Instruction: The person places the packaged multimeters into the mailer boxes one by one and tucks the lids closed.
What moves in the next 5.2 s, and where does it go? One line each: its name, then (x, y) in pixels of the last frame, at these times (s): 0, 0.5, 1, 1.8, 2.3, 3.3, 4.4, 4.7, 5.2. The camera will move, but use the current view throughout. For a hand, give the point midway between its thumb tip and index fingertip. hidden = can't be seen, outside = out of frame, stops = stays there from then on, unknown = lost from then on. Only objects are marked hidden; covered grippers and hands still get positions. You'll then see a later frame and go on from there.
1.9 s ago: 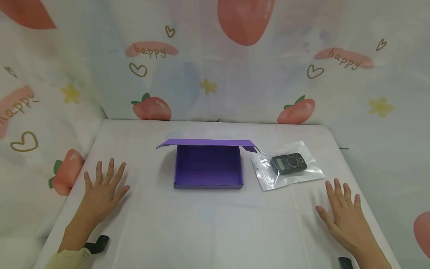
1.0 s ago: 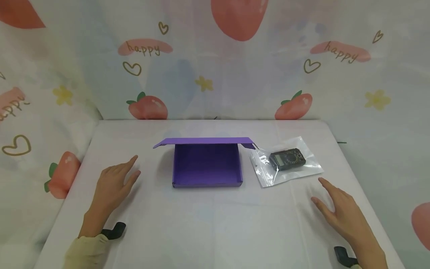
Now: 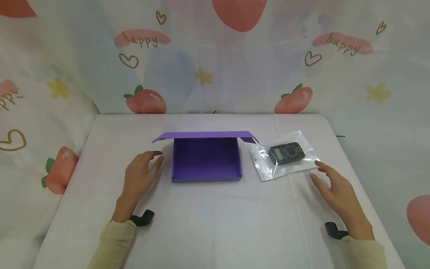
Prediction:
black multimeter in plastic pouch: (286, 155) (286, 155) (286, 155) (286, 155) (286, 154) (290, 155) (299, 157) (301, 158) (304, 160)
left hand: (171, 156) (182, 157) (182, 157) (184, 158) (207, 160) (265, 190) (270, 163) (271, 162) (274, 164)
right hand: (320, 168) (322, 163) (325, 159) (327, 152) (325, 152) (327, 154) (337, 157) (338, 159) (341, 161)

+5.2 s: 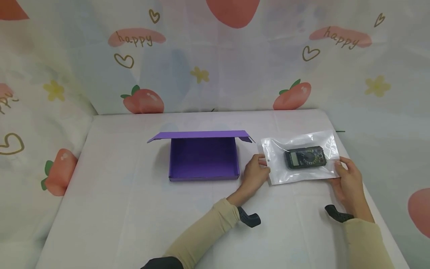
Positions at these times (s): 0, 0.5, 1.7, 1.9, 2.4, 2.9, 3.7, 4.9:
black multimeter in plastic pouch: (303, 158) (308, 163) (260, 178) (253, 177) (231, 173) (216, 167) (206, 158) (206, 159)
left hand: (274, 162) (277, 164) (229, 176) (220, 174) (200, 171) (187, 165) (178, 158) (197, 170)
right hand: (341, 157) (348, 165) (301, 183) (292, 183) (269, 179) (255, 170) (244, 161) (242, 170)

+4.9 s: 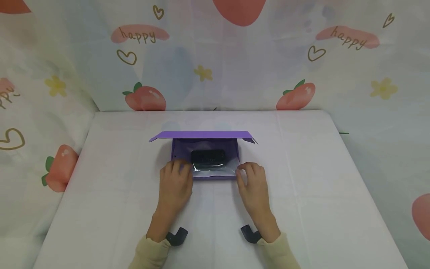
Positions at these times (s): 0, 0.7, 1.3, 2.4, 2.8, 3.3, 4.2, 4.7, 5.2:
left hand: (198, 170) (206, 178) (207, 170) (206, 158) (206, 156) (214, 149) (214, 157) stops
right hand: (244, 171) (228, 178) (225, 173) (222, 160) (221, 156) (221, 155) (222, 157) (221, 158) (219, 155)

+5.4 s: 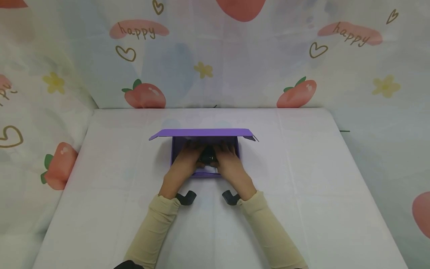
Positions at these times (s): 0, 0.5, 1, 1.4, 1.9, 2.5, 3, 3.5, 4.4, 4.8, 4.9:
purple cardboard mailer box: (205, 146) (205, 146) (205, 146) (205, 146) (205, 139) (205, 135) (205, 133) stops
left hand: (215, 155) (214, 155) (194, 147) (166, 138) (168, 125) (168, 117) (168, 114) (169, 112) (171, 112) stops
right hand: (220, 154) (221, 155) (224, 154) (223, 154) (222, 154) (222, 153) (223, 150) (215, 146) (204, 146) (205, 146) (207, 146)

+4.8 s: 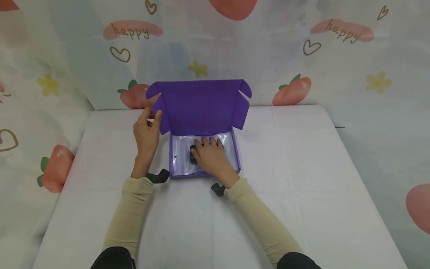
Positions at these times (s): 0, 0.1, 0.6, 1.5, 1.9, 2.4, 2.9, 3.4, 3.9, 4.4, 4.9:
left hand: (168, 113) (168, 113) (167, 113) (167, 114) (167, 113) (167, 115) (167, 115) (166, 116) (166, 116) (172, 119) (173, 123)
right hand: (202, 145) (204, 145) (209, 146) (200, 145) (205, 147) (207, 154) (213, 148) (243, 130) (253, 123) (248, 126) (246, 129)

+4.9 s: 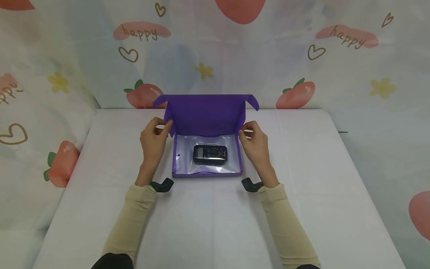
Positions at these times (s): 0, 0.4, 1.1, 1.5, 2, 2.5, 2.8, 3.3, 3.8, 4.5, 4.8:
purple cardboard mailer box: (206, 134) (207, 139) (207, 141) (207, 142) (208, 145) (210, 151) stops
left hand: (178, 123) (181, 128) (173, 126) (172, 124) (175, 127) (179, 137) (181, 140) (184, 145) stops
right hand: (249, 131) (247, 135) (254, 126) (259, 118) (256, 123) (254, 133) (253, 135) (252, 138) (250, 142) (251, 147) (251, 147)

